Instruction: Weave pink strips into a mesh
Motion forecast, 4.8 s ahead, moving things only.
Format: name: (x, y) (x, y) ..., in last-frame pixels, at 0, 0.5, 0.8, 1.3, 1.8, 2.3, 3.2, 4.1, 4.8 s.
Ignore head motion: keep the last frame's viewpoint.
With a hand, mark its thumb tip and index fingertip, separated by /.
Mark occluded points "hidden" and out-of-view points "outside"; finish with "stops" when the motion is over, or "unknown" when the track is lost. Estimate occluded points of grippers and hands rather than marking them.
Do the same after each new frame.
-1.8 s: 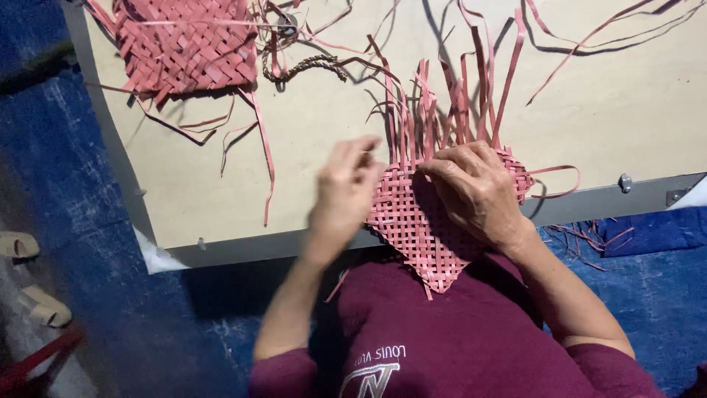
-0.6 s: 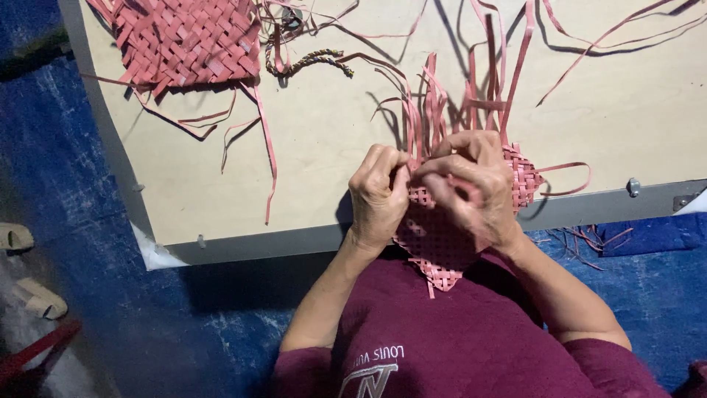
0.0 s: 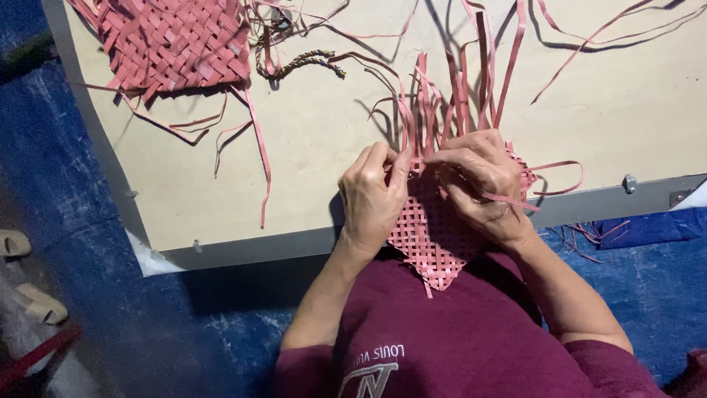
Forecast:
left hand: (407, 151)/(398, 168) (407, 160)/(398, 166) (407, 162)/(400, 162) (407, 159)/(402, 156) (400, 166)/(401, 157) (402, 165)/(398, 150) (399, 173)/(387, 174) (393, 176)/(398, 164) (396, 173)/(394, 177)
right hand: (445, 169)/(430, 160) (447, 163)/(434, 157) (448, 165)/(434, 158) (453, 171)/(430, 157) (451, 173)/(422, 161) (446, 162)/(425, 156) (418, 171)/(419, 166) (436, 154)/(425, 150) (428, 177)/(430, 179)

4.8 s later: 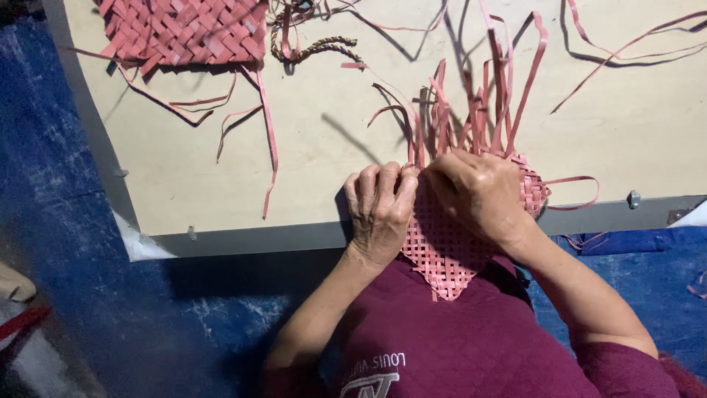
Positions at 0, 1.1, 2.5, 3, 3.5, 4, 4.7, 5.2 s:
left hand: (411, 168)/(409, 172) (418, 179)/(444, 157) (431, 163)/(434, 161) (449, 167)/(443, 169) (427, 186)/(443, 164) (431, 191)/(434, 160) (439, 163)/(436, 160) (435, 158)/(430, 158)
right hand: (438, 175)/(441, 176) (445, 174)/(449, 177) (454, 124)/(459, 123) (453, 168)/(452, 175) (466, 169)/(462, 177) (468, 159)/(467, 161) (462, 166)/(460, 161) (466, 160)/(462, 152)

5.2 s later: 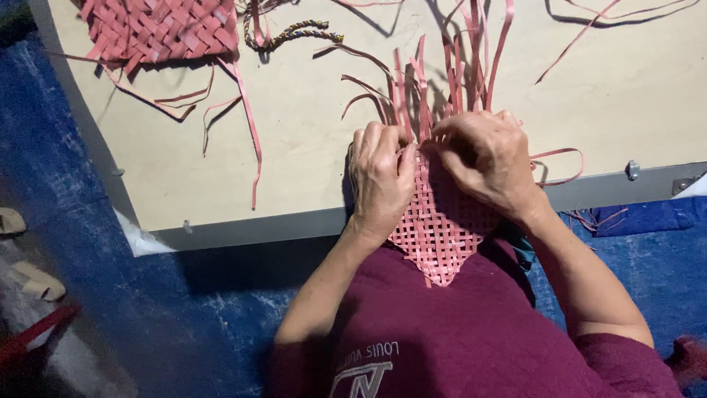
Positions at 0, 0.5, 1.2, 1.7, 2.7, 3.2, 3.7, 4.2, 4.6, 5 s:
left hand: (411, 147)/(405, 148) (413, 140)/(403, 141) (398, 164)/(388, 138) (406, 173)/(398, 153) (413, 156)/(420, 145) (422, 142)/(423, 143) (419, 148)/(417, 148) (429, 152)/(436, 151) (431, 164)/(429, 145) (429, 162)/(431, 150)
right hand: (445, 147)/(439, 140) (451, 144)/(447, 134) (450, 147)/(434, 140) (447, 150)/(433, 148) (499, 146)/(502, 146) (470, 139)/(450, 121) (423, 140)/(423, 111) (445, 172)/(440, 166) (458, 153)/(446, 135) (451, 163)/(443, 150)

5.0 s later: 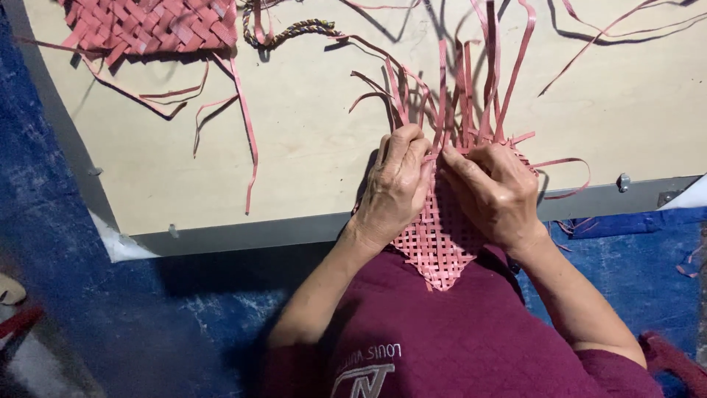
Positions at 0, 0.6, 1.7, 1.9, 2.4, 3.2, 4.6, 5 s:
left hand: (430, 162)/(434, 150) (450, 139)/(451, 145) (450, 157)/(461, 152) (447, 158)/(459, 157) (454, 162)/(457, 156) (463, 165)/(460, 159) (457, 167)/(458, 162) (453, 159)/(458, 161)
right hand: (452, 163)/(444, 151) (521, 148)/(509, 128) (510, 157)/(490, 153) (511, 157)/(486, 152) (506, 160)/(501, 150) (494, 173)/(486, 155) (480, 219)/(470, 190) (488, 164)/(491, 134)

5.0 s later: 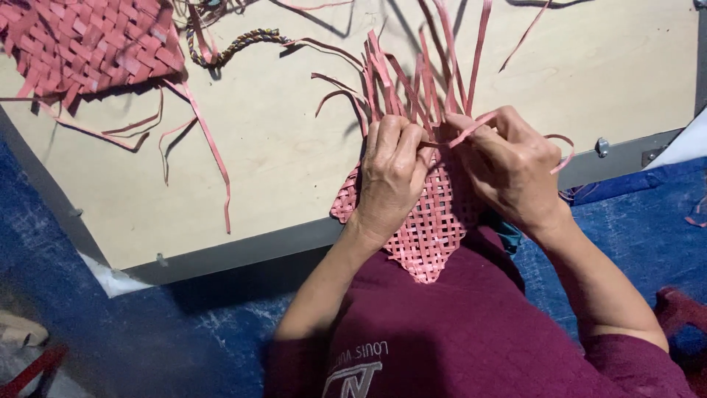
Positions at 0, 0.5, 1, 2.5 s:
left hand: (417, 144)/(422, 145) (425, 141)/(421, 133) (425, 141)/(419, 131) (417, 147)/(424, 141)
right hand: (456, 143)/(452, 113) (454, 134)/(447, 119) (463, 141)/(444, 129) (470, 148)/(454, 135)

